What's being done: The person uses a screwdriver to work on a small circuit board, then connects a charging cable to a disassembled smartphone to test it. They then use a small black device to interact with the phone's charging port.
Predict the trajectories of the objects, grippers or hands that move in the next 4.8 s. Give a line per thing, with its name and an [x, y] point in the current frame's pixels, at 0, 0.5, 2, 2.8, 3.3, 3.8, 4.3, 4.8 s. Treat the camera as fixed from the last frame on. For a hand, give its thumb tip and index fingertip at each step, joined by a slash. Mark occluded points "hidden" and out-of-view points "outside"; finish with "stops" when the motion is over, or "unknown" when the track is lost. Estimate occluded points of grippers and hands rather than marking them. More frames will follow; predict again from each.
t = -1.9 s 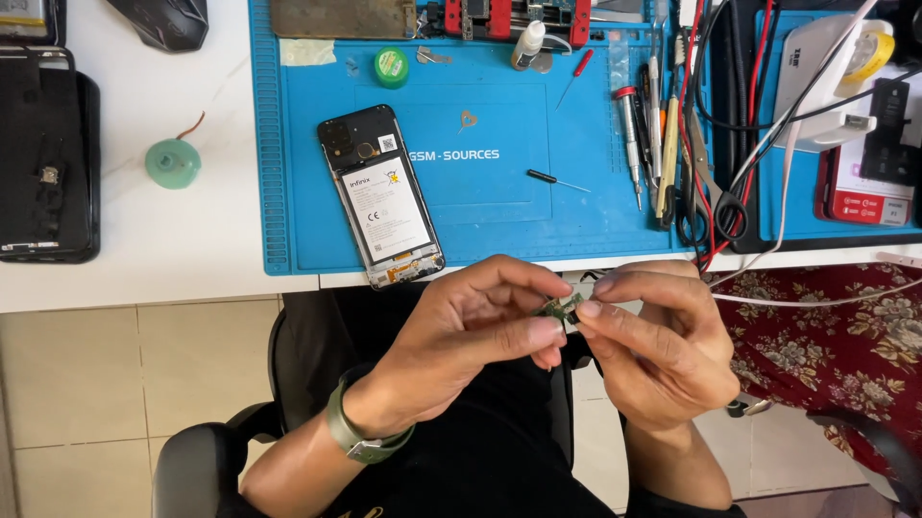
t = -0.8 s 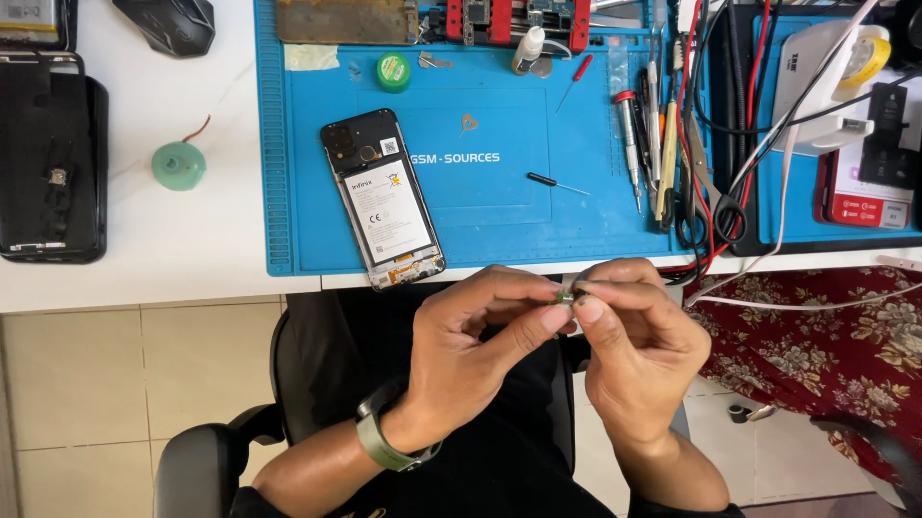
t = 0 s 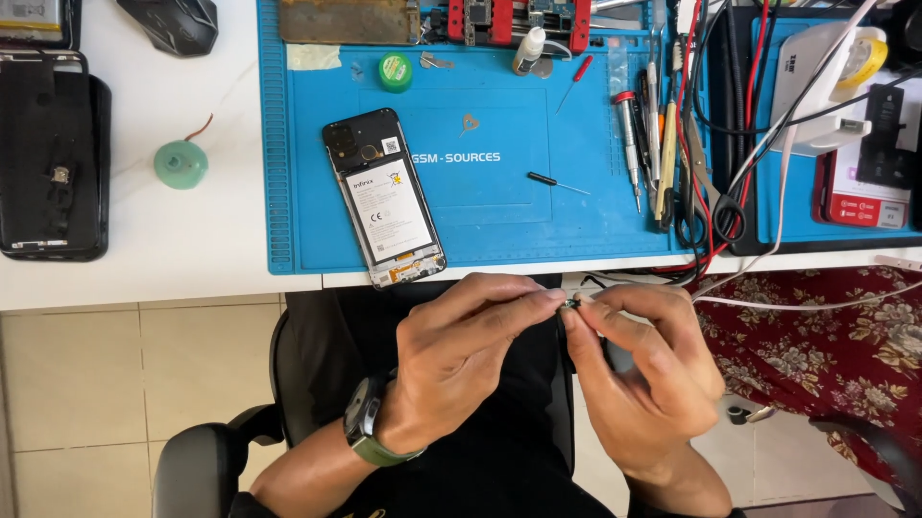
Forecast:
small green circuit board: [571, 304] [573, 304] [574, 301] [553, 295] [550, 294] [548, 283] [556, 286] [557, 291]
left hand: [533, 310]/[553, 298] [532, 306]/[556, 298] [552, 316]/[559, 297] [542, 302]/[542, 291] [530, 297]/[545, 284] [522, 289]/[537, 271] [541, 304]/[541, 282] [542, 305]/[544, 283]
right hand: [566, 305]/[588, 308] [574, 302]/[594, 303] [570, 306]/[589, 307] [557, 308]/[566, 283] [559, 297]/[565, 286] [560, 299]/[569, 287] [565, 291]/[579, 282] [567, 292]/[580, 282]

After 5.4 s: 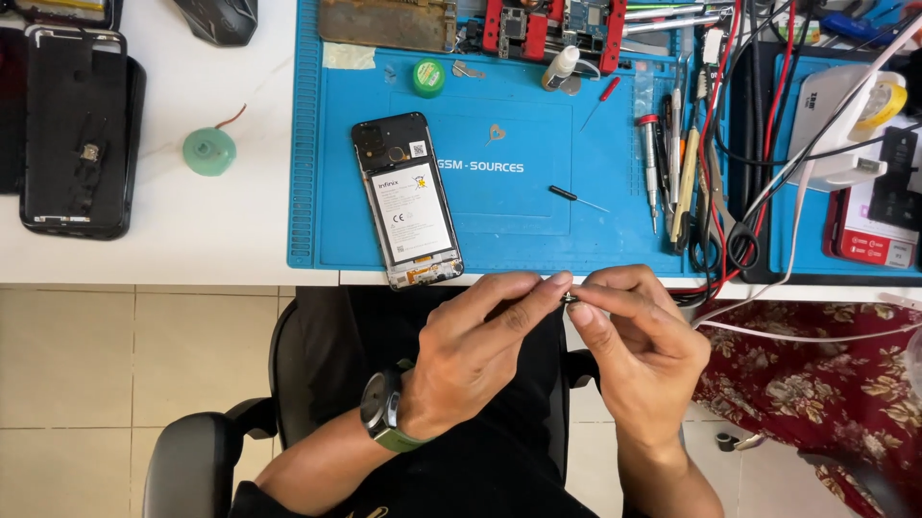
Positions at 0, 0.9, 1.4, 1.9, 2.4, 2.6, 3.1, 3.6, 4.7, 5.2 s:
small green circuit board: [569, 296] [502, 295] [494, 321] [481, 313] [385, 285] [407, 279] [430, 269] [427, 274] [405, 274] [431, 313]
left hand: [540, 301]/[559, 280] [480, 311]/[487, 286] [471, 320]/[493, 304] [465, 344]/[460, 308] [377, 291]/[378, 279] [399, 286]/[402, 277] [420, 283]/[423, 278] [420, 282]/[409, 260] [402, 290]/[400, 262] [437, 327]/[431, 304]
right hand: [573, 309]/[581, 289] [539, 294]/[517, 283] [513, 327]/[520, 295] [505, 315]/[510, 297] [487, 272]/[481, 245] [489, 270]/[479, 254] [452, 279]/[447, 266] [451, 277]/[446, 270] [455, 299]/[452, 282] [452, 312]/[443, 293]

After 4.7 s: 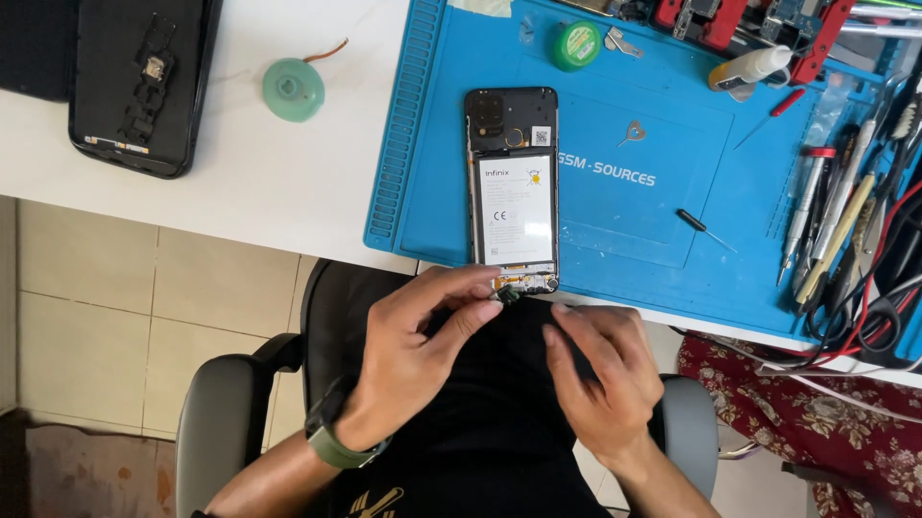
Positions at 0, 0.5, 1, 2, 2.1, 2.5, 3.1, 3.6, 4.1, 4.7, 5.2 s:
small green circuit board: [506, 295] [526, 344] [478, 311] [476, 278] [500, 273] [502, 264] [523, 302] [528, 296] [535, 287] stops
dark toothbrush: [876, 204] [876, 204] [876, 204] [793, 293] [784, 302] [626, 337] [827, 249] [858, 221] [742, 256] stops
left hand: [498, 312]/[502, 279] [533, 367]/[530, 336] [462, 324]/[454, 309] [459, 305]/[454, 284] [478, 299]/[474, 277] [484, 284]/[482, 268] [518, 307]/[510, 309] [513, 305]/[516, 309] [519, 315]/[531, 307] [511, 297]/[508, 281] [515, 295]/[508, 282]
right hand: [548, 326]/[555, 313] [545, 343]/[544, 324] [888, 206]/[892, 189] unknown

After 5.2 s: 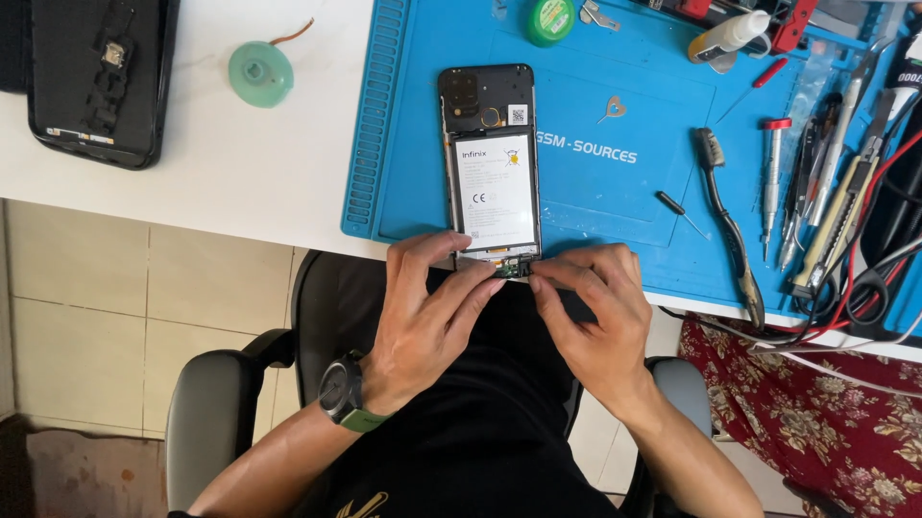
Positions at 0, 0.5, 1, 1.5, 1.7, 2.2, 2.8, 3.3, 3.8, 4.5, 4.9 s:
left hand: [497, 278]/[490, 265] [495, 278]/[489, 265] [491, 279]/[491, 268] [498, 287]/[494, 270] [504, 299]/[495, 271] [501, 280]/[506, 268] [511, 302]/[519, 277] [477, 304]/[495, 283] [479, 294]/[489, 283] [478, 286]/[485, 278] [483, 287]/[487, 282]
right hand: [538, 272]/[536, 262] [533, 278]/[529, 264] [531, 278]/[526, 262] [520, 297]/[523, 267] [520, 297]/[519, 272] [554, 271]/[537, 255] [554, 277]/[529, 266] [536, 290]/[526, 273] [547, 286]/[522, 273] [511, 264]/[493, 269] [527, 256]/[506, 258]

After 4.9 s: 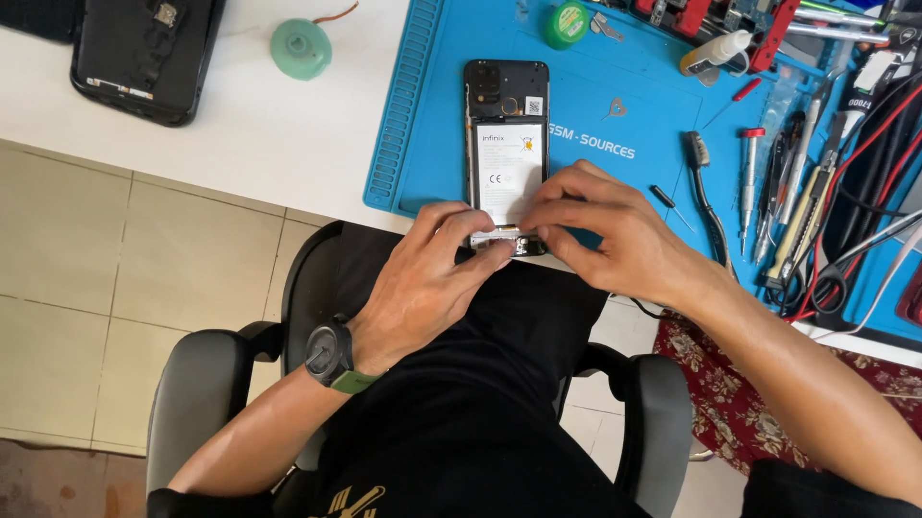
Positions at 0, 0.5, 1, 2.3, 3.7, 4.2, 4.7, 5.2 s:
small green circuit board: [523, 246] [531, 245] [531, 245] [531, 245] [526, 284] [483, 288] [865, 129] [515, 357]
opened Infinix smartphone with white battery: [507, 158] [507, 158] [507, 158] [507, 158] [484, 176] [434, 175] outside [364, 113]
left hand: [502, 252]/[506, 247] [504, 247]/[518, 243] [518, 250]/[523, 240] [500, 243]/[483, 181] [523, 308]/[470, 195] [365, 163]/[491, 115] unknown
right hand: [543, 225]/[525, 224] [620, 245]/[605, 243] [633, 244]/[617, 242] [558, 258]/[572, 222] [553, 280]/[532, 282] [502, 291]/[474, 286] [583, 338]/[572, 347] [718, 365]/[700, 360]

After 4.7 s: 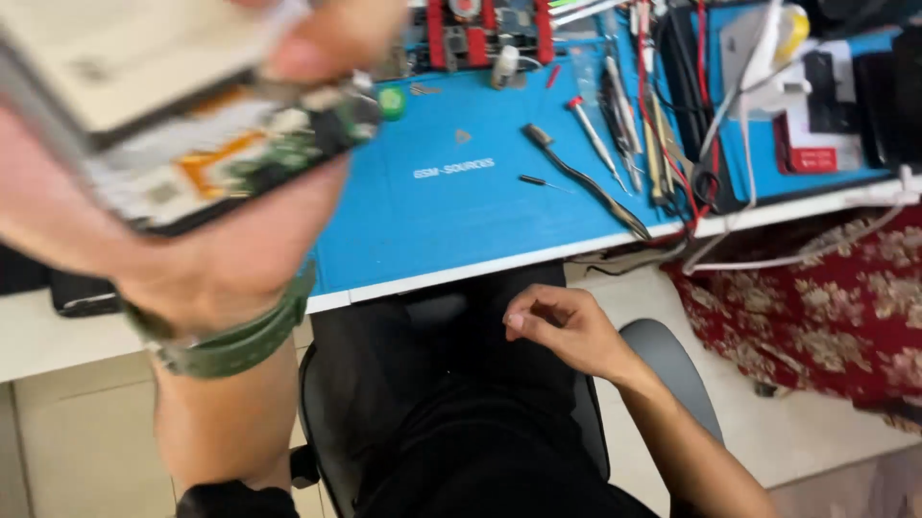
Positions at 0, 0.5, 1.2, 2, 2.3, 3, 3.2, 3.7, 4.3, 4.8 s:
small green circuit board: [295, 144] [372, 343] [398, 335] [308, 331] [424, 233] [428, 362] [435, 344] [460, 344] [470, 354] [471, 358]
opened Infinix smartphone with white battery: [151, 50] [216, 242] [259, 256] [100, 155] [316, 111] [296, 286] [328, 287] [332, 292] [335, 293] [325, 299]
white charging cable: [709, 144] [709, 144] [695, 231] [701, 284] [698, 249] [654, 452] [645, 421] [688, 395] [707, 394] [696, 386]
left hand: outside/[192, 1] [144, 309]/[240, 159] [227, 302]/[280, 174] outside/[187, 45] [227, 104]/[381, 35] [214, 325]/[321, 179] [244, 307]/[340, 191] [268, 327]/[349, 194] [272, 345]/[358, 197] [276, 361]/[356, 198]
right hand: [513, 317]/[512, 328] [672, 287]/[659, 290] [659, 252]/[663, 283] [691, 378]/[698, 393] [725, 382]/[730, 371] [467, 396]/[467, 385] [469, 390]/[478, 394] [475, 387]/[513, 403] [488, 391]/[532, 407] [490, 392]/[546, 408]

